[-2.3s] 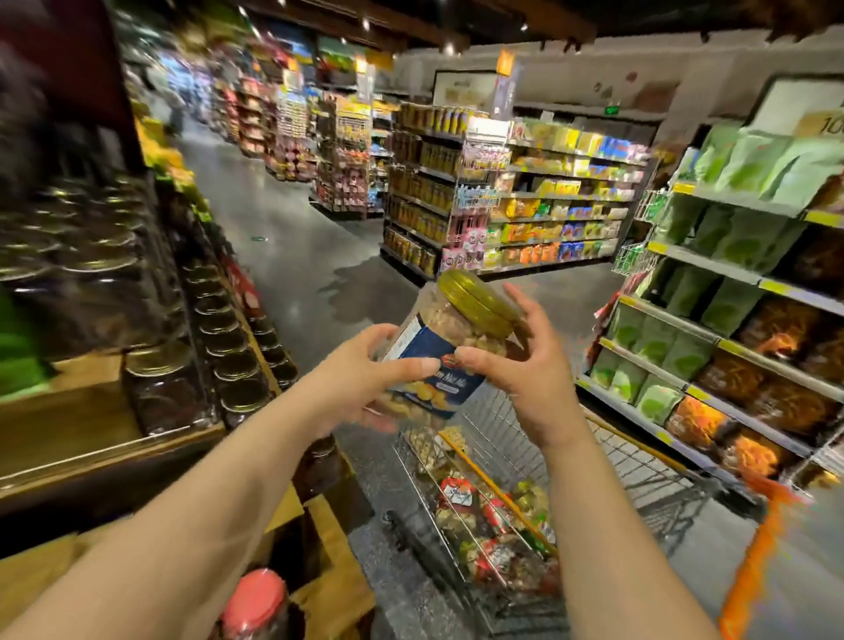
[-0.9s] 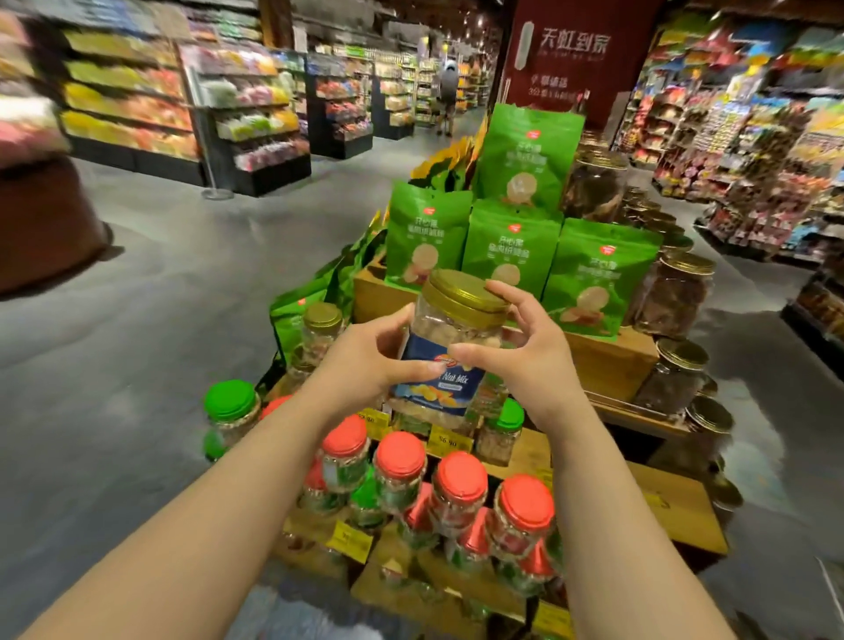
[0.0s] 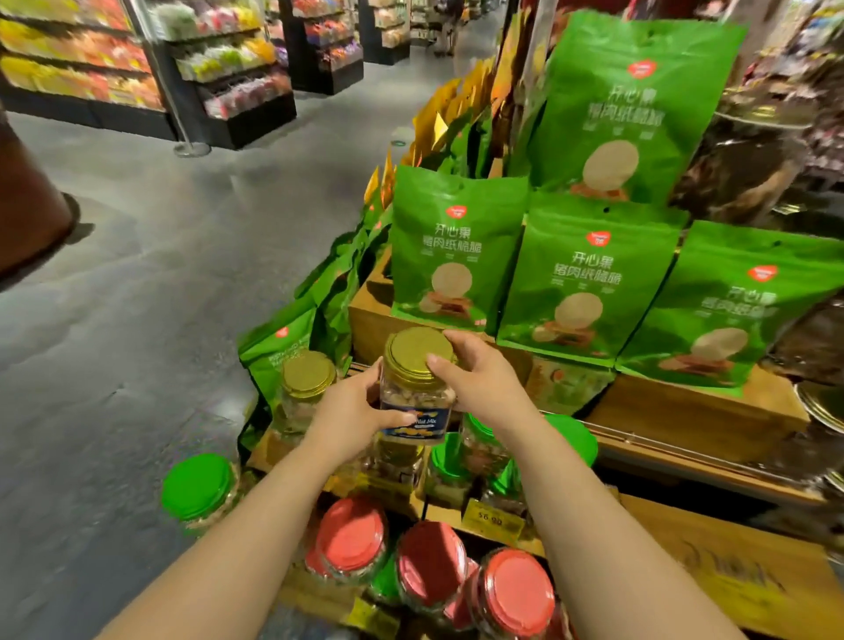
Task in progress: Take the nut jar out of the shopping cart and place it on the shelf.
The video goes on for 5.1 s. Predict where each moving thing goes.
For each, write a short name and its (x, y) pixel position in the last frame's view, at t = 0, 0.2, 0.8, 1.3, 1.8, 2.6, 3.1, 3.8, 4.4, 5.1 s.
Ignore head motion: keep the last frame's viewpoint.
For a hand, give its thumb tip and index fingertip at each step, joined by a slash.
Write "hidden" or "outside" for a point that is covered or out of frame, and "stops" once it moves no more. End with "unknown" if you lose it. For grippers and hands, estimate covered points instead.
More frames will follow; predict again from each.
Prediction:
blue-label nut mix jar with gold lid: (418, 385) (417, 382) (425, 397) (424, 400) (416, 399) (423, 454) hidden hidden hidden hidden
left hand: (416, 419)/(398, 368) (416, 420)/(399, 365) (425, 439)/(412, 389) (421, 445)/(412, 396) (416, 448)/(397, 379) (608, 609)/(639, 504) unknown
right hand: (422, 351)/(437, 331) (427, 363)/(444, 344) (430, 394)/(451, 386) (428, 404)/(455, 383) (430, 403)/(458, 385) outside/(717, 588) unknown

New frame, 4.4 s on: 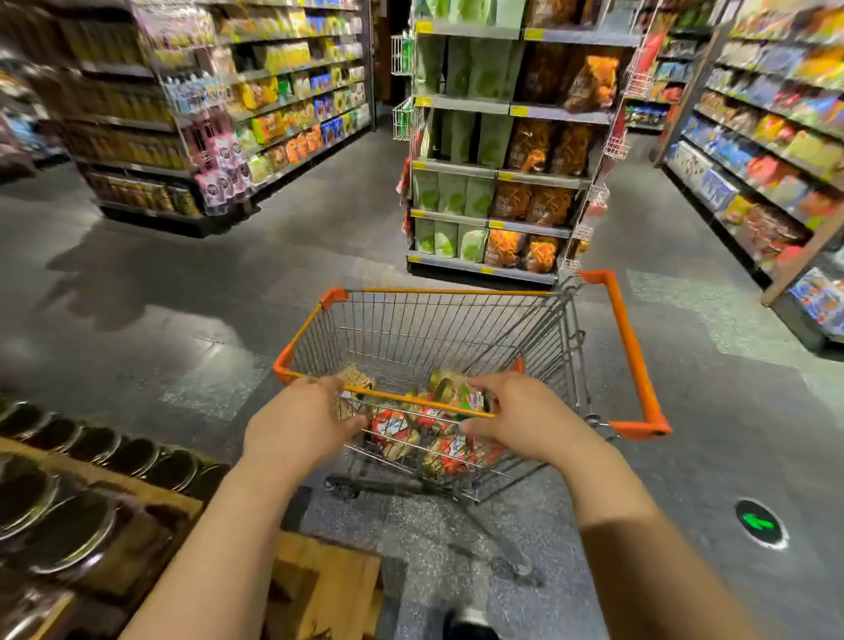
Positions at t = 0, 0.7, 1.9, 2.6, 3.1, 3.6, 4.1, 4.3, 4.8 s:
blue-label nut mix jar with gold lid: (353, 409) (353, 409) (344, 410) (352, 388) (367, 337) (357, 336) (351, 420) (398, 522) hidden
left hand: (373, 413)/(344, 374) (336, 330)/(313, 324) (348, 405)/(318, 388) (351, 389)/(329, 375) (375, 343)/(337, 324) (381, 363)/(309, 334) (377, 420)/(263, 403) (433, 510)/(292, 520) unknown
right hand: (458, 429)/(465, 374) (394, 330)/(394, 317) (371, 412)/(375, 409) (371, 398)/(376, 399) (383, 313)/(389, 349) (370, 325)/(377, 330) (333, 372)/(323, 344) (351, 455)/(319, 395) unknown

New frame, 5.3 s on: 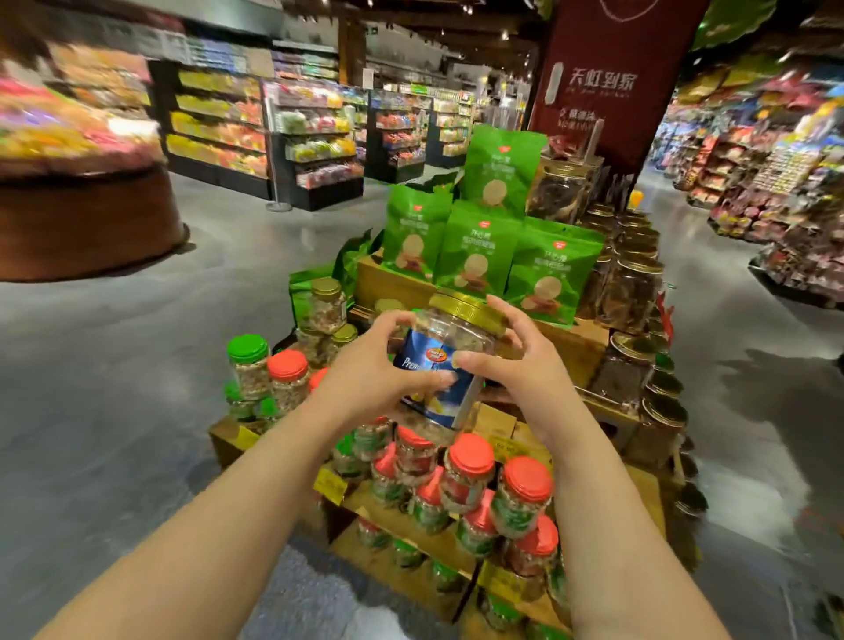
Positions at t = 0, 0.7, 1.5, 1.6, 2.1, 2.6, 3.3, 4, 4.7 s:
blue-label nut mix jar with gold lid: (443, 364) (315, 279) (327, 235) (325, 237) (333, 261) (348, 281) (350, 295) (344, 281) (323, 263)
left hand: (457, 381)/(424, 321) (318, 284)/(308, 246) (326, 251)/(329, 233) (324, 255)/(328, 232) (325, 289)/(339, 277) (334, 307)/(346, 288) (338, 321)/(344, 301) (339, 306)/(348, 282) (365, 281)/(380, 274)
right hand: (454, 357)/(485, 293) (314, 276)/(363, 239) (328, 249)/(355, 226) (330, 253)/(353, 232) (345, 246)/(367, 269) (358, 280)/(367, 286) (358, 296)/(374, 298) (355, 287)/(372, 289) (383, 293)/(405, 300)

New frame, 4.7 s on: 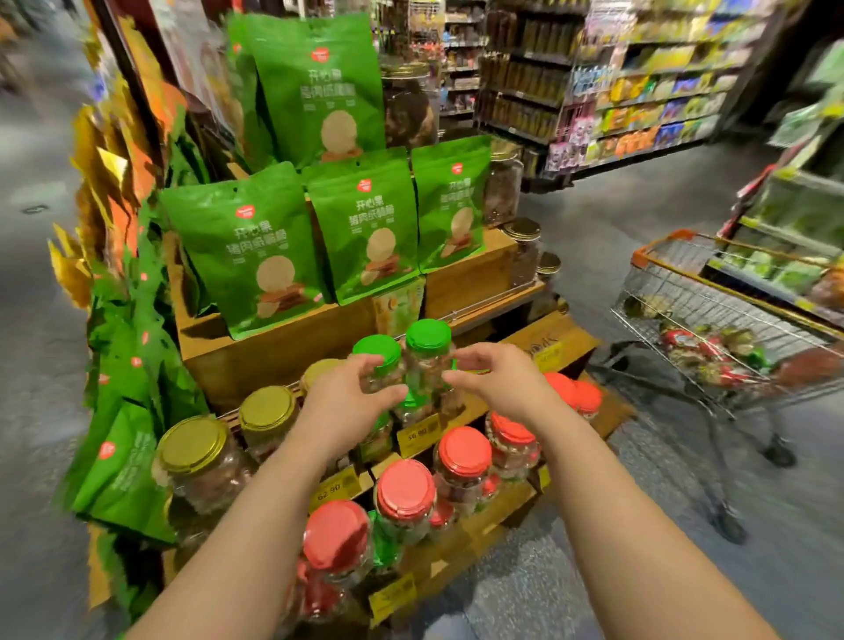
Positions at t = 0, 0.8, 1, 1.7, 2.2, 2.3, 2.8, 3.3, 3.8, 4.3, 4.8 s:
green-label cashew jar with gold lid: (742, 348) (742, 348) (742, 348) (742, 348) (742, 348) (742, 348) (742, 348) (742, 348) (753, 353) (754, 354) (773, 304)
left hand: (409, 385)/(382, 353) outside outside outside (819, 244)/(793, 240) (810, 244)/(788, 240) (816, 264)/(783, 266) (775, 321)/(755, 325) (764, 321)/(755, 339) (753, 327)/(762, 332) (774, 271)/(760, 287)
right hand: (442, 375)/(453, 356) outside outside outside outside outside outside (789, 334)/(790, 341) (763, 332)/(759, 349) (759, 331)/(751, 349) (785, 280)/(774, 300)

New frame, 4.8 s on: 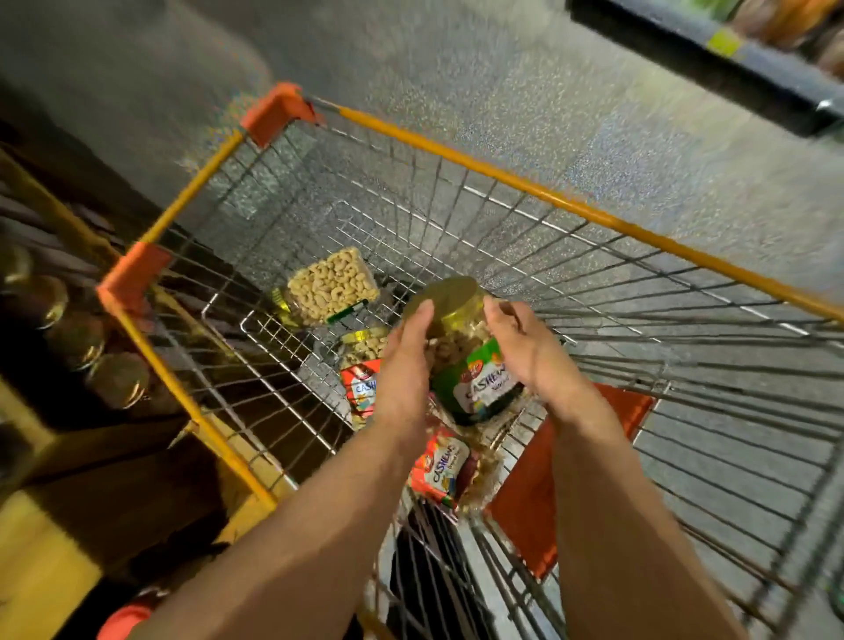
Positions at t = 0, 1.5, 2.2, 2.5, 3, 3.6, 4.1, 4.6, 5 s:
green-label cashew jar with gold lid: (466, 356) outside outside outside outside stops

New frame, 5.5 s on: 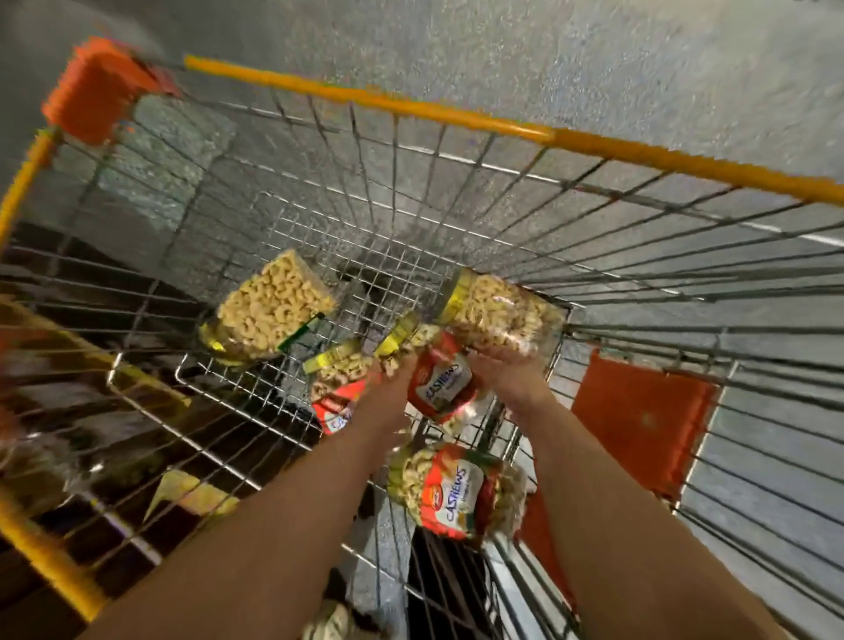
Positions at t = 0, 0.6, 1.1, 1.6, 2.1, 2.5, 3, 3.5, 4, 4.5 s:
red-label cashew jar with gold lid: (433, 373) (432, 375) (415, 376) outside hidden hidden hidden outside outside outside
left hand: (410, 361)/(407, 375) (408, 322)/(416, 353) (361, 313)/(363, 328) unknown
right hand: (461, 358)/(473, 357) (453, 324)/(437, 344) (457, 329)/(418, 362) unknown

